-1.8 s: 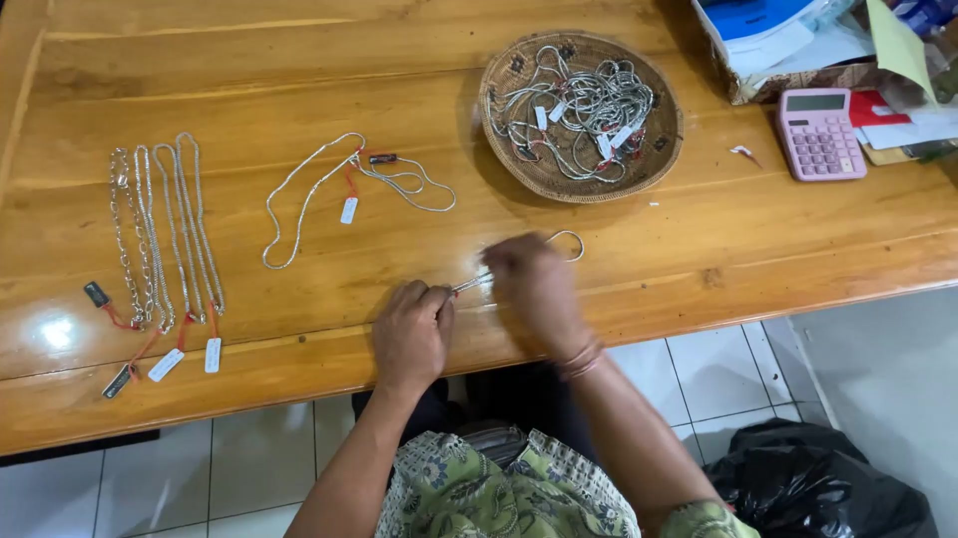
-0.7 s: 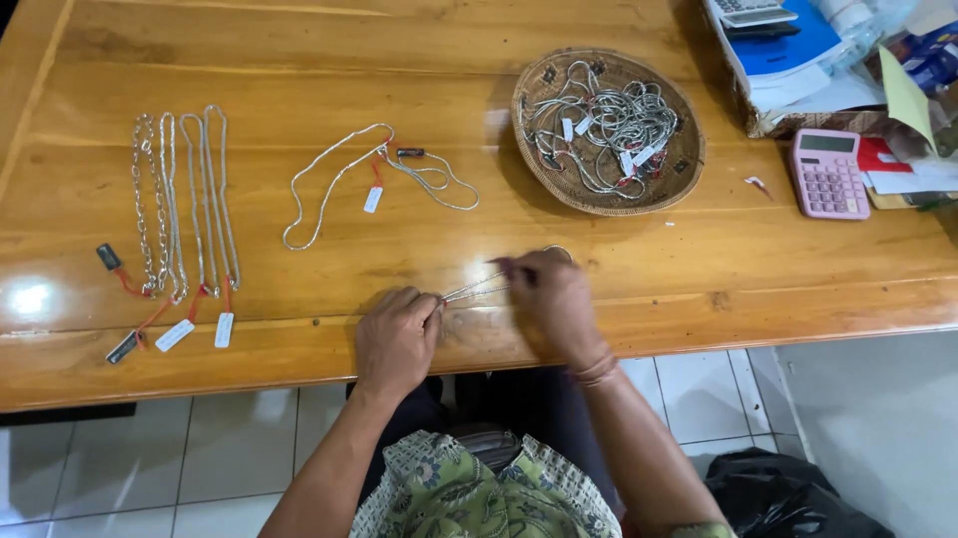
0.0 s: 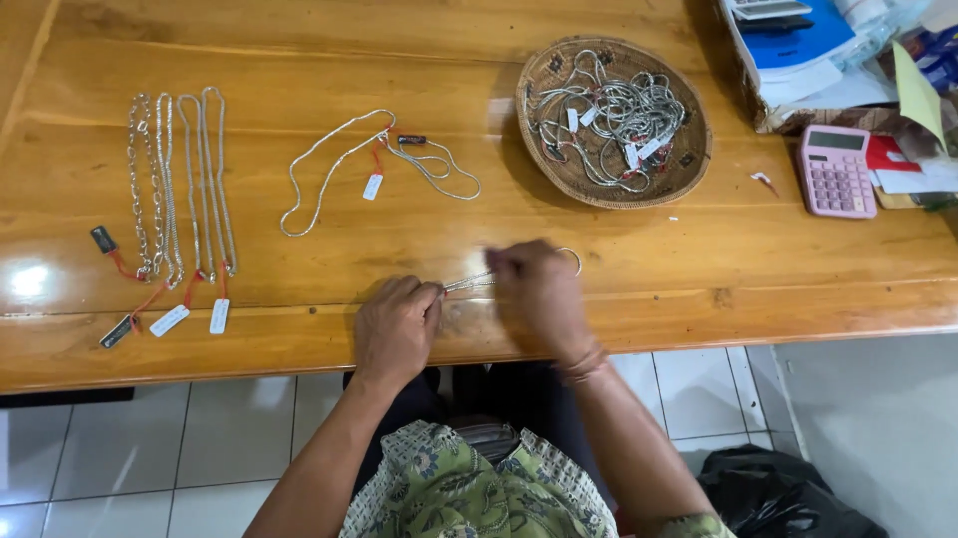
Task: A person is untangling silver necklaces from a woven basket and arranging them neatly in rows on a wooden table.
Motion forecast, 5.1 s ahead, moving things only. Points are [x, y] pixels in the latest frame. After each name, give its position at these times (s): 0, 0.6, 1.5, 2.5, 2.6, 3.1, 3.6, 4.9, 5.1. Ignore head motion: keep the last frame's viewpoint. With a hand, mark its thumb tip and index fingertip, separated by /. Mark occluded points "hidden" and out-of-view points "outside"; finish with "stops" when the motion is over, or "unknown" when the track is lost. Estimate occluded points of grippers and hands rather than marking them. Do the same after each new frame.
silver chain necklace with tag: [479, 281] [547, 269] [537, 264] [516, 273] [515, 273] [502, 280] [508, 276] [503, 280] [488, 301]
small dark red polishing cloth: [497, 262] [468, 272] [448, 277] [547, 249] [542, 251] [526, 256] [514, 254] [524, 258] [492, 256]
left hand: [435, 296]/[438, 302] [437, 298]/[436, 303] [437, 290]/[438, 303] [475, 278]/[470, 282] [470, 278]/[469, 282] [465, 287]/[460, 289] [499, 272]/[492, 261] [475, 265]/[474, 270] [472, 269]/[469, 266]
right hand: [495, 265]/[491, 263] [470, 280]/[466, 277] [455, 287]/[452, 279] [552, 258]/[554, 254] [549, 260]/[548, 252] [520, 261]/[519, 256] [523, 261]/[520, 252] [530, 263]/[529, 255] [497, 268]/[497, 261]

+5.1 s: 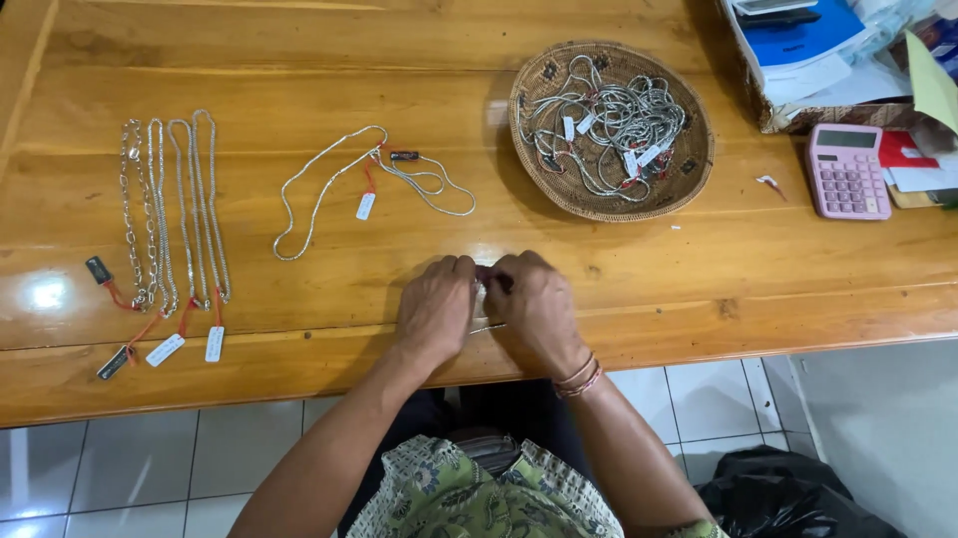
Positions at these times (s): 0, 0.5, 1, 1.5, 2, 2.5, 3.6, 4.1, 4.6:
silver chain necklace with tag: [485, 320] [485, 302] [507, 297] [498, 299] [509, 298] [523, 291] [495, 298] [492, 298] [493, 287]
small dark red polishing cloth: [488, 273] [516, 263] [529, 261] [544, 257] [553, 262] [555, 287] [536, 291] [570, 280] [533, 290]
left hand: [468, 287]/[465, 284] [444, 293]/[444, 286] [486, 279]/[484, 274] [442, 291]/[437, 288] [472, 282]/[466, 282] [509, 312]/[509, 296] [504, 358]/[504, 325] [485, 351]/[478, 332] [513, 319]/[500, 318]
right hand: [494, 286]/[493, 278] [523, 274]/[524, 271] [538, 272]/[540, 267] [554, 271]/[556, 266] [560, 274]/[562, 267] [563, 296]/[561, 288] [543, 295]/[547, 301] [576, 288]/[576, 281] [538, 301]/[537, 293]

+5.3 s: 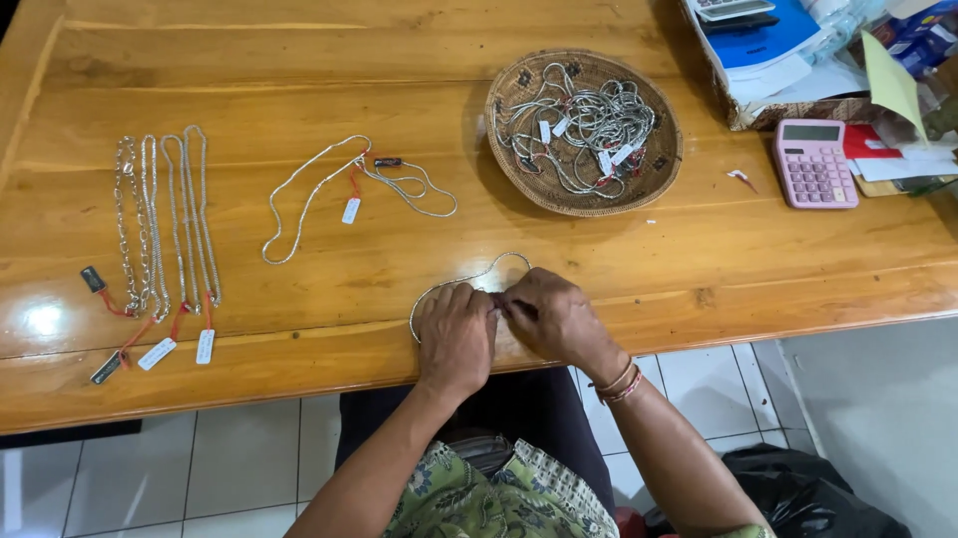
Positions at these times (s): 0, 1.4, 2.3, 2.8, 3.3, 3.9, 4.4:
silver chain necklace with tag: [473, 281] [477, 286] [479, 285] [481, 285] [503, 282] [506, 293] [509, 298]
small dark red polishing cloth: [503, 300] [529, 276] [516, 286] [547, 271] [560, 289] [542, 288] [530, 273]
left hand: [498, 314]/[486, 314] [500, 315]/[483, 316] [498, 315]/[481, 317] [496, 314]/[482, 317] [499, 306]/[502, 269] stops
right hand: [506, 309]/[503, 304] [532, 276]/[529, 269] [520, 288]/[518, 285] [555, 271]/[551, 263] [568, 295]/[562, 289] [548, 296]/[545, 292] [538, 281]/[536, 275]

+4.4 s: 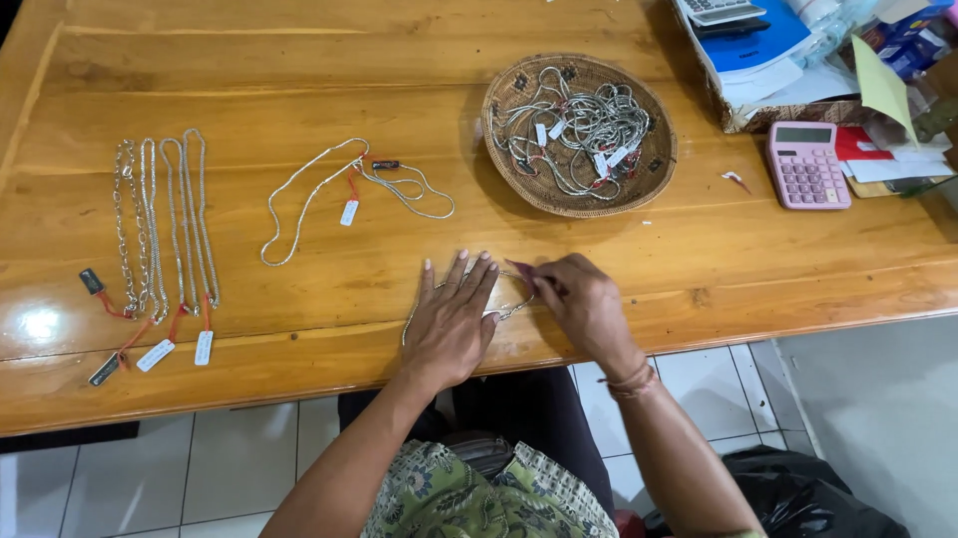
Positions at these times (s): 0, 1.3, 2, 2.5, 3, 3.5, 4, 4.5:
silver chain necklace with tag: [506, 299] [464, 303] [471, 309] [463, 305] [475, 298] [494, 289] [501, 285] [489, 288]
small dark red polishing cloth: [527, 273] [589, 279] [579, 279] [564, 284] [552, 289] [563, 277] [573, 274] [548, 271]
left hand: [495, 315]/[495, 268] [523, 322]/[513, 318] [521, 294]/[524, 301] [402, 280]/[411, 283] [412, 306]/[400, 314] [433, 312]/[434, 280] [421, 306]/[426, 276] [443, 305]/[432, 295]
right hand: [534, 282]/[533, 276] [602, 286]/[590, 287] [569, 279]/[571, 275] [517, 295]/[526, 284] [538, 288]/[550, 290] [555, 277]/[555, 274] [566, 274]/[566, 270] [551, 274]/[541, 265]

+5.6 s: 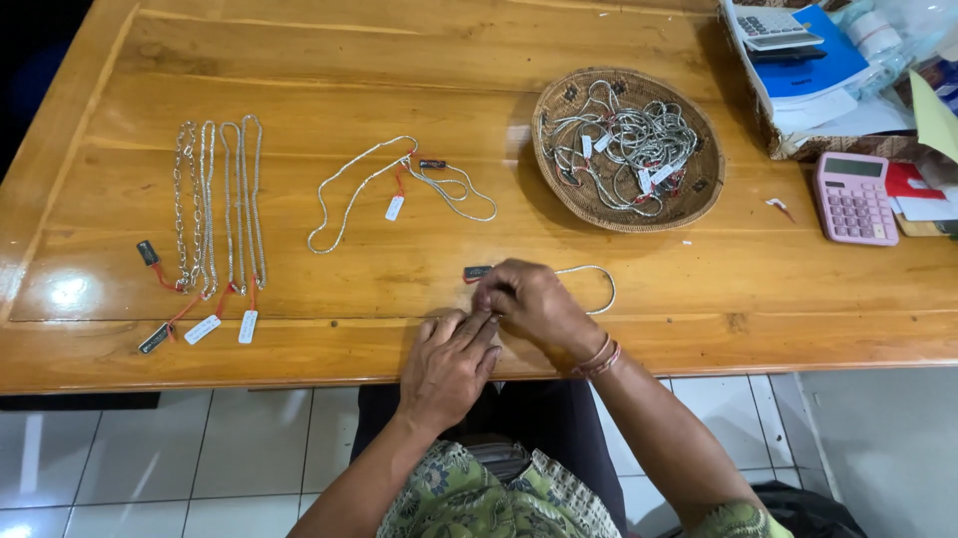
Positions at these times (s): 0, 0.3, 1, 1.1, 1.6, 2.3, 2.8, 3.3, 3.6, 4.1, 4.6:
silver chain necklace with tag: [569, 288] [570, 288] [575, 288] [574, 287] [575, 286] [536, 297] [533, 296] [548, 291] [532, 298] [560, 280] [564, 281]
small dark red polishing cloth: [488, 297] [489, 295] [491, 283] [488, 291] [491, 280] [521, 260] [529, 263] [524, 267] [529, 263] [505, 301] [498, 302]
left hand: [501, 348]/[499, 319] [502, 348]/[497, 320] [501, 348]/[497, 318] [500, 347]/[496, 318] [501, 347]/[497, 318] [489, 295]/[489, 266] [470, 307]/[464, 291] [487, 300]/[474, 294] [483, 317]/[473, 313] [494, 322]/[484, 309] [483, 314]/[475, 315]
right hand: [484, 297]/[477, 295] [480, 296]/[476, 292] [493, 286]/[488, 282] [485, 291]/[482, 286] [492, 286]/[487, 278] [524, 264]/[522, 260] [531, 263]/[529, 261] [526, 265]/[526, 265] [530, 263]/[526, 253] [494, 307]/[492, 297] [496, 309]/[493, 300]

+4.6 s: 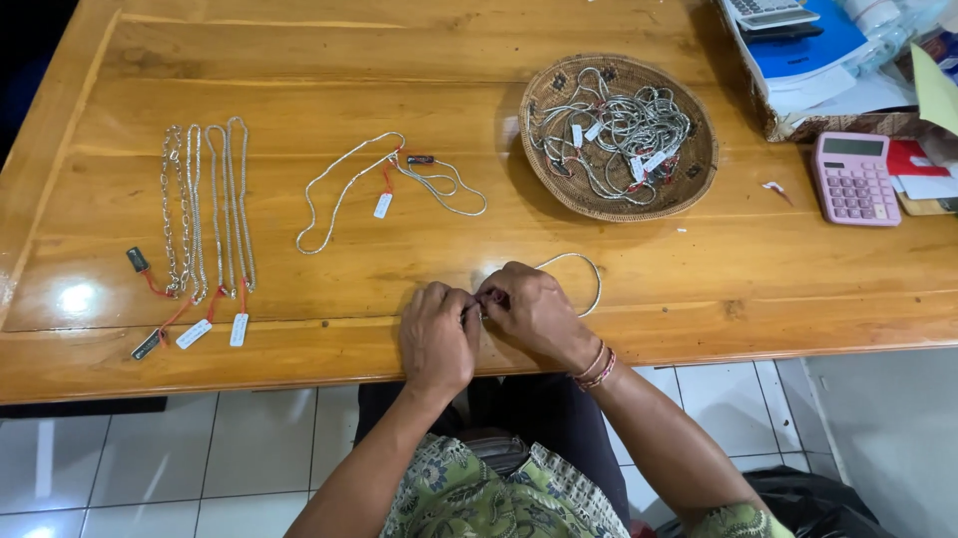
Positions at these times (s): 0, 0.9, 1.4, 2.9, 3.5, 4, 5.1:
silver chain necklace with tag: [557, 275] [565, 274] [510, 299] [546, 279] [547, 282] [548, 282] [534, 285]
small dark red polishing cloth: [491, 297] [494, 294] [530, 274] [514, 304] [498, 317] [505, 317] [550, 308]
left hand: [475, 310]/[468, 312] [473, 307]/[469, 314] [476, 310]/[469, 316] [469, 333]/[478, 318] stops
right hand: [488, 305]/[485, 296] [489, 300]/[489, 297] [527, 278]/[528, 276] [502, 308]/[508, 302] [489, 318]/[492, 317] [500, 315]/[501, 317] [533, 310]/[536, 302]

